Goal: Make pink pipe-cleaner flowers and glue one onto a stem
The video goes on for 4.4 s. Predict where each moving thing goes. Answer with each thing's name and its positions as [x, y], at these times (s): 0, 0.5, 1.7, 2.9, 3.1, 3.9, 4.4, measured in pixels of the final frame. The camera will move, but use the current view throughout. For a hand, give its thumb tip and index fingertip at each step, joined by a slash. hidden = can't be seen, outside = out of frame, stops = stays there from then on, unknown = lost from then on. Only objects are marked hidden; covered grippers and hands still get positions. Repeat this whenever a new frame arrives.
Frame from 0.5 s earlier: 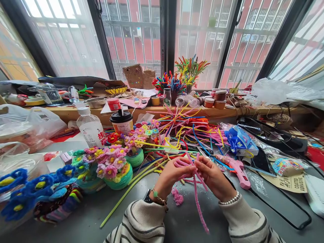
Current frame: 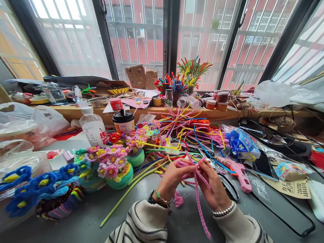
pink pipe-cleaner bundle with a long tail: [195, 170] [189, 163] [191, 166] [188, 164] [189, 165] [198, 163] [187, 160]
left hand: [197, 166]/[194, 166] [188, 159]/[187, 158] [191, 161]/[189, 161] [187, 160]/[184, 158] [188, 160]/[184, 158] [194, 168]/[200, 160] [189, 159]/[179, 148]
right hand: [201, 162]/[201, 161] [198, 165]/[196, 160] [196, 164]/[194, 161] [199, 164]/[194, 156] [196, 167]/[191, 161] [197, 164]/[200, 172] [200, 164]/[198, 157]

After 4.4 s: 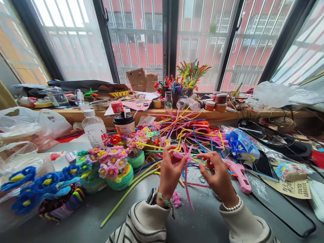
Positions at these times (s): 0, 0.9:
pink pipe-cleaner bundle with a long tail: [186, 161] [192, 166]
left hand: [188, 159]/[179, 149] [193, 163]/[186, 157]
right hand: [199, 164]/[197, 158] [197, 165]/[196, 169]

